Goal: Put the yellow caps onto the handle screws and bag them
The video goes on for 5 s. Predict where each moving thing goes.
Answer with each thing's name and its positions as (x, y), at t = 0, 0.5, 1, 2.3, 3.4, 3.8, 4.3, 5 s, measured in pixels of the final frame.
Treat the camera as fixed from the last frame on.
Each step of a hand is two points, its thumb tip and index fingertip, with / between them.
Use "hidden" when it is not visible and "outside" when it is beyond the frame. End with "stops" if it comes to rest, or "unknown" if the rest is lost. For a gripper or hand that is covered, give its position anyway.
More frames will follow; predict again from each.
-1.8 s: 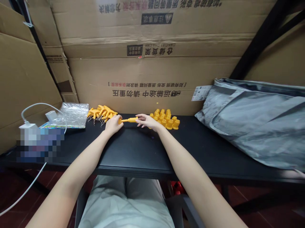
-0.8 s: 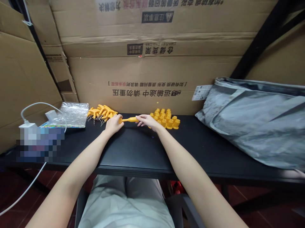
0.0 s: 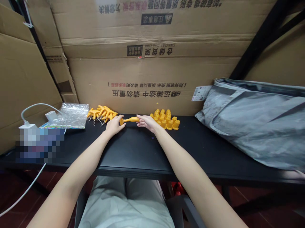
yellow T-handle corkscrew: (124, 120) (137, 113) (143, 114) (147, 115) stops
yellow plastic cap: (134, 119) (143, 116) hidden hidden (148, 119) (148, 119) (148, 119) hidden
yellow T-handle corkscrew: hidden hidden hidden hidden (97, 113) (104, 111) (116, 117) (125, 119)
yellow plastic cap: hidden hidden hidden (148, 126) (136, 123) (135, 123) (136, 122) (135, 119)
left hand: (125, 124)/(124, 116) (122, 122)/(122, 116) (122, 123)/(123, 120) (109, 121)/(110, 116) (100, 110)/(100, 109) (109, 111)/(104, 108) (120, 117)/(117, 113) (124, 120)/(126, 117)
right hand: (136, 115)/(136, 119) (139, 117)/(141, 115) (147, 120)/(143, 120) (148, 120)/(148, 120) (133, 127)/(136, 125) (133, 126)/(135, 125) (137, 125)/(135, 122) (137, 122)/(134, 119)

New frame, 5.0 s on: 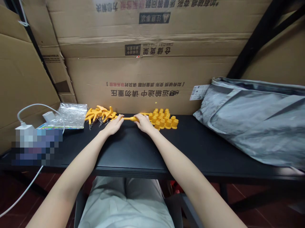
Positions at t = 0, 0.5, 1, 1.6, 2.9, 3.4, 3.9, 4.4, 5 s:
right hand: (135, 122)/(133, 119) (134, 124)/(130, 118) (133, 121)/(133, 119) (132, 120)/(134, 120) (133, 116)/(135, 118) (134, 113)/(137, 121) (133, 118)/(134, 116) stops

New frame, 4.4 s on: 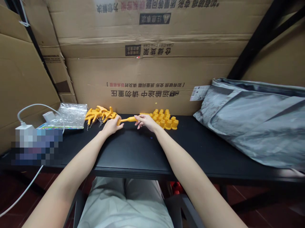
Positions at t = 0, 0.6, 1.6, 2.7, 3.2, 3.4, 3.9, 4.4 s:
yellow T-handle corkscrew: (122, 120) (123, 120) (122, 120) (139, 113) stops
yellow plastic cap: (132, 119) (132, 119) (132, 118) (141, 119) stops
yellow plastic cap: hidden hidden hidden hidden hidden (156, 128) (145, 128) (142, 127)
left hand: (123, 124)/(121, 120) (122, 124)/(121, 121) (122, 123)/(121, 119) (122, 122)/(123, 118) (122, 122)/(123, 120) (120, 122)/(122, 121) (104, 119)/(105, 114) (106, 119)/(107, 117)
right hand: (133, 115)/(134, 120) (133, 118)/(134, 118) (133, 115)/(134, 119) (141, 121)/(140, 117) (143, 116)/(144, 115) (152, 115)/(154, 114) (144, 129)/(143, 125) (141, 129)/(140, 127)

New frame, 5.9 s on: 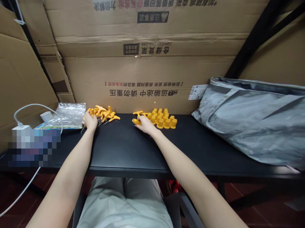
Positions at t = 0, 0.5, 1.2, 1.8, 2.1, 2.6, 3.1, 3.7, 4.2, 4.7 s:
yellow T-handle corkscrew: (87, 117) (114, 116) (120, 119) stops
left hand: (93, 116)/(91, 112) (114, 110)/(112, 113) (120, 117)/(119, 116) (121, 121)/(123, 115) (121, 124)/(123, 119) stops
right hand: (136, 125)/(137, 122) (134, 126)/(133, 123) (134, 124)/(133, 120) (135, 123)/(133, 119) (135, 124)/(132, 119) (135, 116)/(133, 119) (133, 121)/(137, 120) (134, 121)/(135, 117) (134, 117)/(135, 121) (134, 120)/(134, 117)

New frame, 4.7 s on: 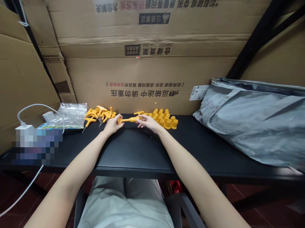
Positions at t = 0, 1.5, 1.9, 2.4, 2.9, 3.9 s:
yellow T-handle corkscrew: (123, 120) (133, 111) (135, 113) stops
yellow plastic cap: (134, 119) (139, 115) (136, 120) stops
yellow plastic cap: hidden hidden hidden hidden (146, 126) (137, 124)
left hand: (123, 124)/(123, 120) (124, 123)/(124, 118) (123, 123)/(125, 120) (122, 122)/(124, 120) (110, 121)/(112, 116) (111, 115)/(110, 115)
right hand: (135, 120)/(135, 117) (138, 118)/(138, 113) (137, 120)/(134, 116) (149, 116)/(148, 113) (145, 123)/(146, 121) (134, 129)/(137, 127)

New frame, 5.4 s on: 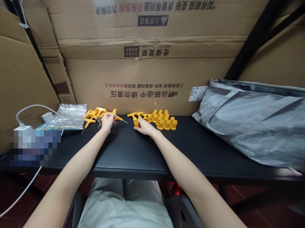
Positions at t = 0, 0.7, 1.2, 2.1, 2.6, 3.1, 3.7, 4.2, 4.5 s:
yellow T-handle corkscrew: (116, 117) (116, 117) (120, 119) (121, 123) stops
left hand: (115, 113)/(112, 115) (114, 115)/(115, 116) (120, 120)/(119, 116) (120, 125)/(120, 121) stops
right hand: (135, 128)/(136, 125) (134, 125)/(133, 121) (137, 123)/(135, 120) (137, 125)/(133, 119) (136, 125)/(133, 118) (134, 121)/(136, 120) (134, 120)/(136, 122) (135, 116)/(136, 124) (134, 121)/(135, 121)

